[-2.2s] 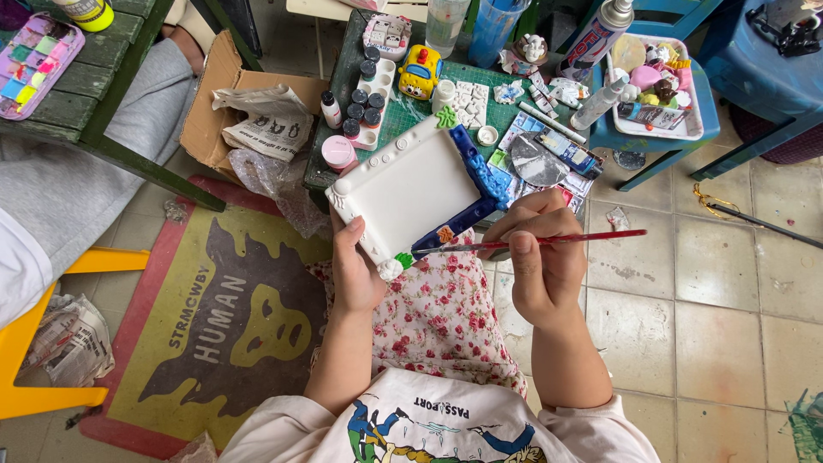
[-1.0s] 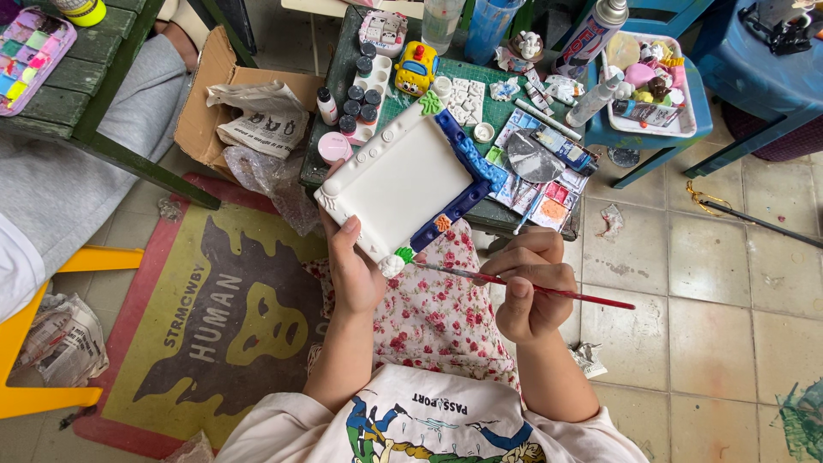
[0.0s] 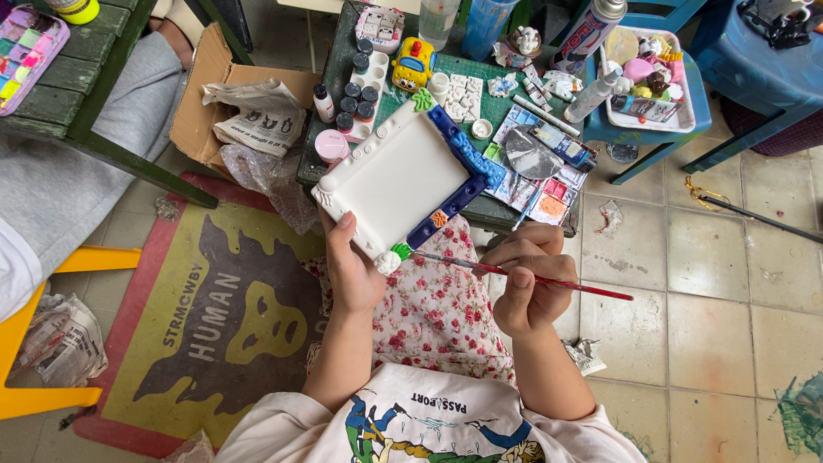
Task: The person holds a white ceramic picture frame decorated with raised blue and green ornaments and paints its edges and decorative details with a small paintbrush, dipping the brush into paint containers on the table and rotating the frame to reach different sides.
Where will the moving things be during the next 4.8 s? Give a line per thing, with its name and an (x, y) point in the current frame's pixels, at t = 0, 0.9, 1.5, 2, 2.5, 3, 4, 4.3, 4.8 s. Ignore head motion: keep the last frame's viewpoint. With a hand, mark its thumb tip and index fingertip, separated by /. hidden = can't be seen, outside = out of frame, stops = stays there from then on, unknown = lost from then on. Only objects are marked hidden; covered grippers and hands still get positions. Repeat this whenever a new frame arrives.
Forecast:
white ceramic picture frame: (400, 180) (406, 180) (407, 180) (410, 185) (427, 190) (437, 195) (433, 192) stops
red-handled paintbrush: (518, 274) (519, 280) (546, 277) (542, 236) (526, 226) (510, 230) (488, 268) (497, 248) (510, 204)
left hand: (343, 219)/(339, 170) (351, 217)/(342, 170) (357, 221)/(343, 173) (381, 248)/(343, 196) (405, 262)/(369, 218) (412, 261)/(382, 216) (411, 259)/(376, 216) (408, 261)/(375, 217) (403, 264)/(368, 219)
right hand: (521, 266)/(522, 262) (523, 274)/(523, 268) (566, 279)/(560, 270) (531, 226)/(534, 228) (499, 219)/(502, 225) (470, 222)/(485, 231) (442, 265)/(460, 255) (453, 248)/(471, 242) (481, 205)/(487, 213)

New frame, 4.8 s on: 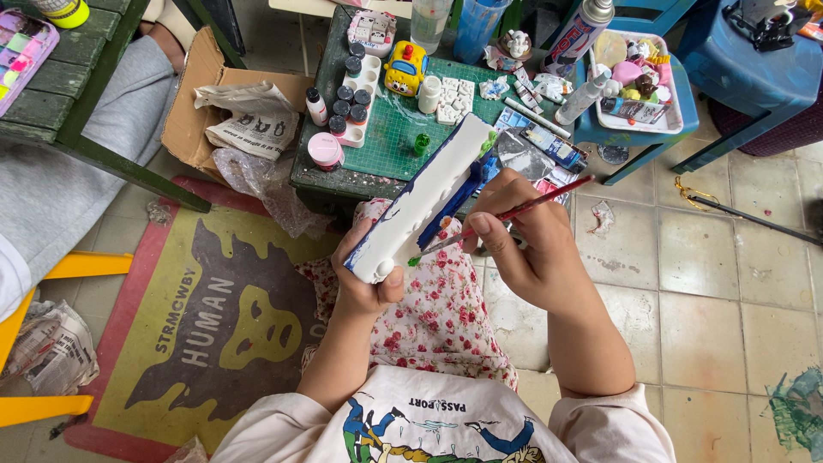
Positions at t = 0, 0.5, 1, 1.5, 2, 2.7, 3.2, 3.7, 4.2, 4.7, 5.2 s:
white ceramic picture frame: (422, 199) (422, 200) (416, 197) (409, 192) (409, 187) (403, 168) (402, 169) (406, 164) (434, 161) (430, 173) (437, 178)
red-handled paintbrush: (508, 215) (508, 203) (523, 209) (523, 211) (521, 207) (528, 223) (524, 260) (578, 242) (593, 88) (516, 23) (527, 2)
left hand: (398, 273)/(361, 227) (398, 273)/(359, 227) (394, 270)/(353, 223) (385, 266)/(345, 219) (387, 260)/(346, 213) (363, 215)/(336, 179) (360, 208)/(339, 173) (365, 200)/(344, 179) (414, 186)/(390, 183) (408, 196)/(387, 199) (414, 201)/(393, 203)
right hand: (478, 215)/(485, 224) (487, 208)/(488, 213) (503, 209)/(507, 215) (503, 211)/(510, 219) (500, 207)/(507, 215) (511, 219)/(509, 220) (505, 253)/(508, 247) (561, 237)/(558, 233) (595, 84)/(594, 89) (520, 3)/(529, 7) outside

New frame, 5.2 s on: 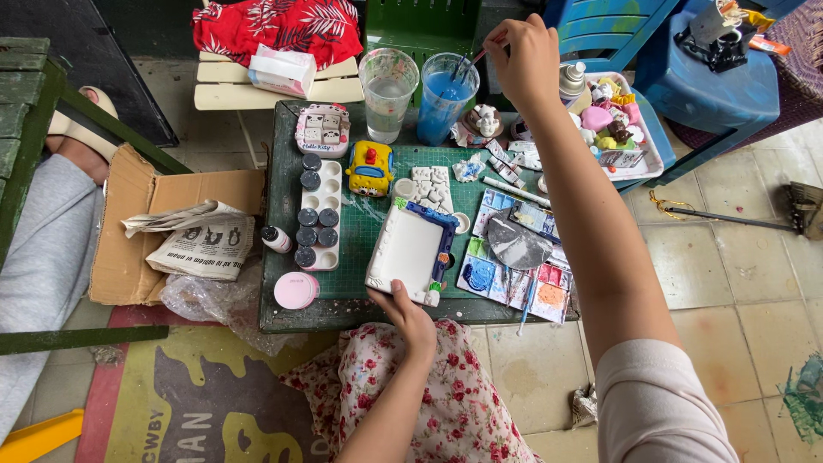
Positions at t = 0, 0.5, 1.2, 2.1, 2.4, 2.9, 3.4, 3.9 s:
red-handled paintbrush: (471, 63) (467, 62) (475, 57) (526, 110) (491, 146) (505, 169) (499, 169) (540, 213)
left hand: (392, 284)/(369, 282) (389, 283)/(365, 281) (391, 281)/(366, 281) (382, 276)/(356, 270) (382, 277)/(356, 269) (383, 275)/(356, 267) (380, 271)/(355, 261) (378, 274)/(360, 249)
right hand: (490, 44)/(490, 43) (471, 54)/(492, 61) (490, 39)/(505, 48) (541, 81)/(545, 91) (486, 147)/(493, 151) (507, 168)/(507, 167) (496, 165)/(498, 169) (559, 244)/(559, 237)

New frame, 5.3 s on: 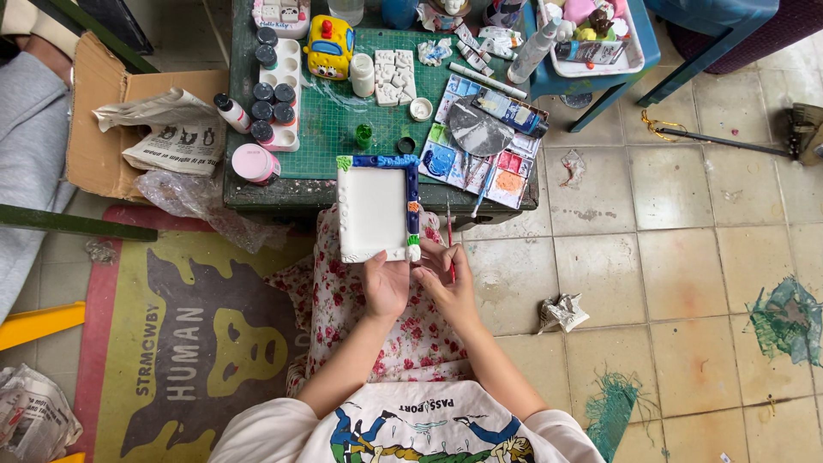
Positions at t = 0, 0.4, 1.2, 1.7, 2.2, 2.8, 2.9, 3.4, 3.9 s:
white ceramic picture frame: (378, 208) (379, 207) (385, 261) (388, 269) stops
red-handled paintbrush: (450, 242) (456, 245) (497, 254) (507, 233) (531, 234) (445, 184) (441, 188) (439, 198) (439, 198)
small orange paint pot: (284, 117) (284, 117) (284, 117) (284, 117) (281, 111) (406, 236) (402, 239) (416, 251) (420, 264)
black paint pot lid: (283, 112) (283, 112) (283, 112) (283, 112) (280, 107) (423, 232) (421, 234) (431, 245) (435, 257)
left hand: (379, 252)/(385, 225) (383, 252)/(391, 226) (391, 298)/(389, 282) (288, 184)/(281, 173) (296, 115)/(267, 96) (405, 246)/(401, 212) (402, 250)/(395, 221) (414, 266)/(398, 263) (408, 262)/(384, 282)
right hand: (418, 269)/(443, 265) (420, 268)/(448, 269) (459, 274)/(481, 280) (467, 252)/(489, 260) (491, 247)/(511, 256) (403, 225)/(412, 212) (403, 230)/(412, 221) (412, 261)/(411, 233) (420, 285)/(417, 246)

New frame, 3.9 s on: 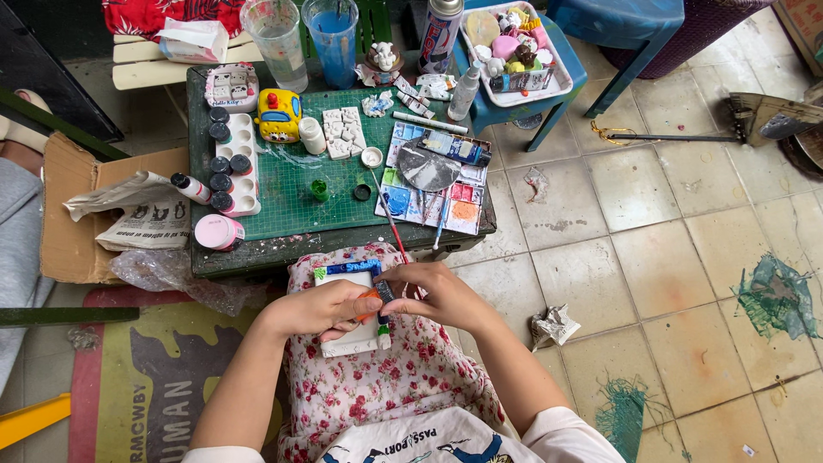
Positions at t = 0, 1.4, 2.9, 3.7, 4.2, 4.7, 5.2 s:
red-handled paintbrush: (395, 234) (398, 163) (482, 283) (490, 265) (510, 239) (496, 237) (493, 238)
small orange paint pot: (368, 302) (313, 214) (417, 250) (414, 249) (402, 249) (395, 251) (388, 252)
black paint pot lid: (383, 293) (364, 193) (340, 182) stops
left hand: (373, 300)/(356, 322) (331, 219)/(319, 202) (418, 258)/(422, 230) (412, 257)/(418, 231) (402, 257)/(403, 232) (395, 259)/(396, 234) (390, 258)/(389, 234)
right hand: (388, 321)/(380, 283) (370, 206)/(371, 182) (500, 291)/(491, 288) (519, 269)/(506, 268) (537, 246)/(526, 243) (509, 247)/(503, 237) (504, 252)/(499, 242)

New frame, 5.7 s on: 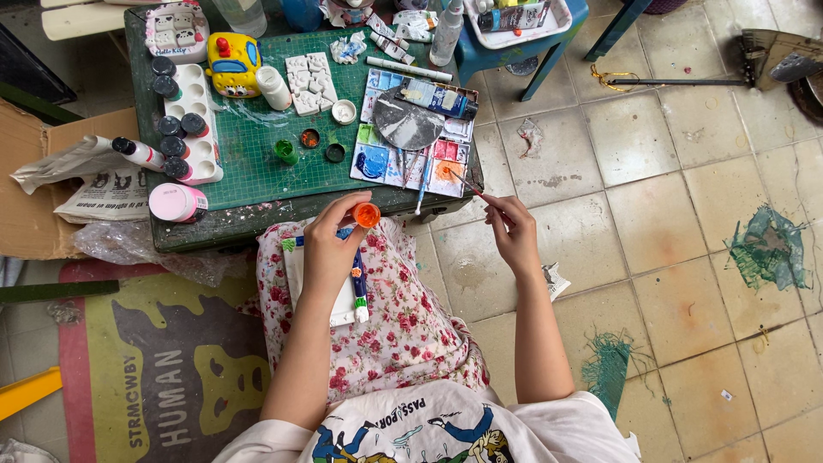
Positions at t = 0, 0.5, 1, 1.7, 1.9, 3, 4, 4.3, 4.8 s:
red-handled paintbrush: (482, 197) (506, 205) (445, 247) (464, 236) (504, 200) (477, 194) (489, 193) stops
small orange paint pot: (365, 215) (373, 216) (380, 218) (379, 217) (365, 216) (304, 220) (263, 166) stops
left hand: (370, 222)/(367, 196) (376, 223)/(375, 195) (376, 224)/(380, 195) (376, 224)/(377, 195) (367, 221)/(362, 194) (314, 225)/(302, 196) (281, 167)/(258, 153) (283, 166)/(259, 151) (280, 184)/(227, 159)
right hand: (491, 210)/(483, 196) (524, 219)/(523, 213) (459, 256)/(460, 254) (490, 235)/(479, 237) (527, 207)/(518, 204) (488, 205)/(476, 217) (497, 199)/(502, 209) (504, 198)/(494, 216) (504, 197)/(500, 209)

